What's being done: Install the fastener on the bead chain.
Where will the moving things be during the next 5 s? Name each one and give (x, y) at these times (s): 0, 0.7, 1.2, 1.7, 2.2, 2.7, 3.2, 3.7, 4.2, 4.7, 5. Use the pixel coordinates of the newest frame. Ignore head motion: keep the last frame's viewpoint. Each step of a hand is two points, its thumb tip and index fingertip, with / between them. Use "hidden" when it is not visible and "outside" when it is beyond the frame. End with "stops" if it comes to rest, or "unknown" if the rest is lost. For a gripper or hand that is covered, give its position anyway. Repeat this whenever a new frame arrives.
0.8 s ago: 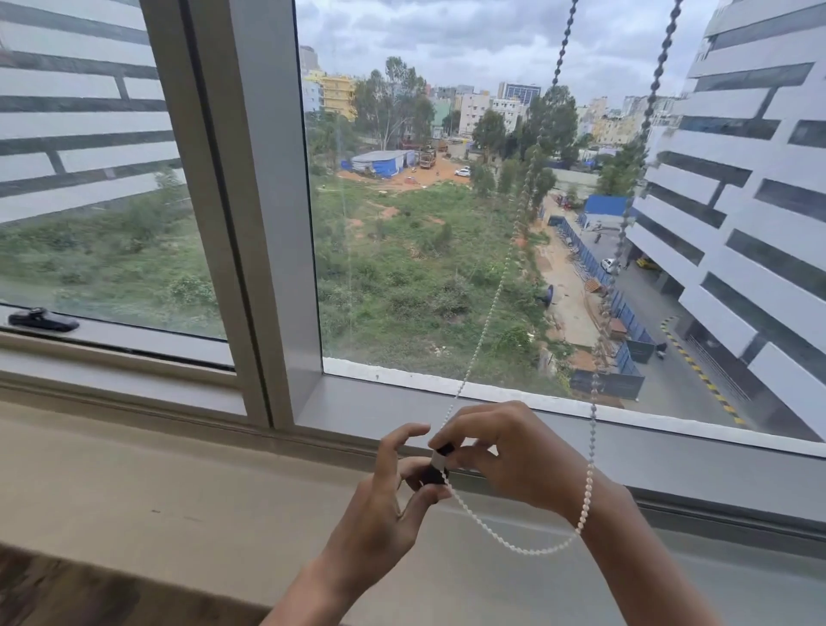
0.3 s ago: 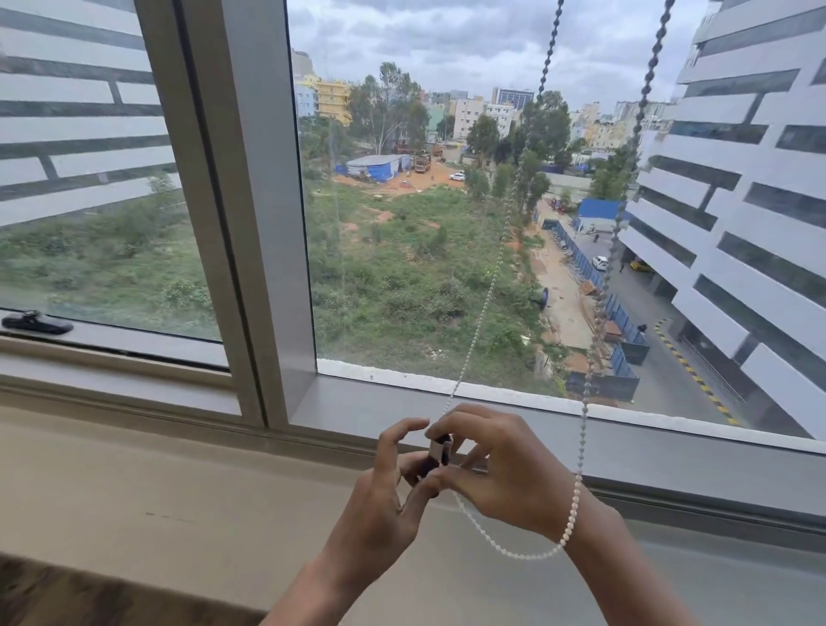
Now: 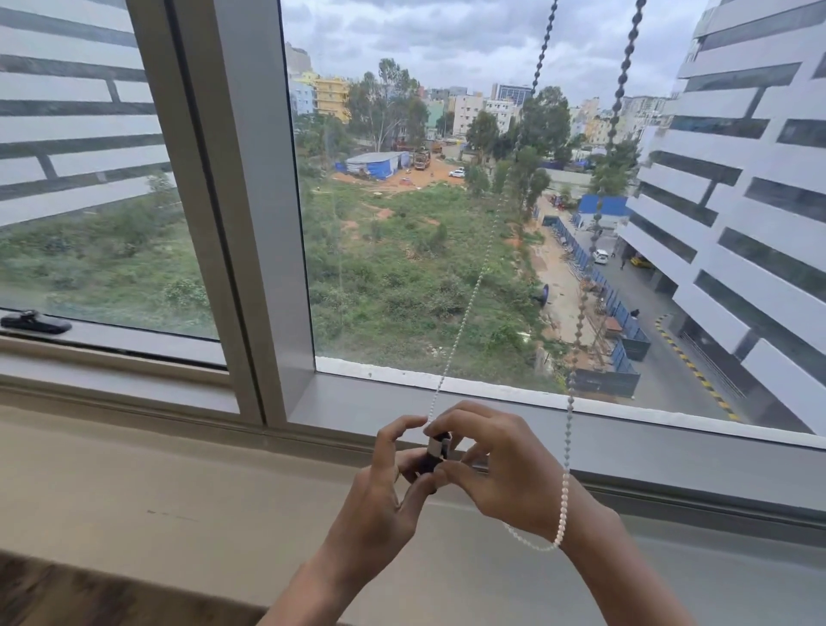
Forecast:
black and silver clip fastener: (435, 454) (437, 461) (435, 458) (435, 455) (428, 452) (426, 449) (435, 450) (450, 474) (449, 468) stops
white bead chain: (463, 323) (455, 321) (485, 322) (480, 323) (460, 324) (467, 324) (483, 326) (479, 307) (487, 307) (497, 314) (497, 317)
left hand: (442, 472)/(422, 417) (442, 477)/(431, 415) (438, 475)/(429, 415) (440, 472)/(452, 465) (430, 467)/(444, 453) (423, 465)/(440, 443) (433, 466)/(453, 438) (451, 489)/(467, 468) stops
right hand: (443, 461)/(432, 430) (451, 441)/(443, 433) (450, 444)/(443, 439) (447, 438)/(439, 432) (443, 437)/(429, 427) (440, 437)/(426, 428) (463, 448)/(448, 433) (457, 487)/(450, 466) stops

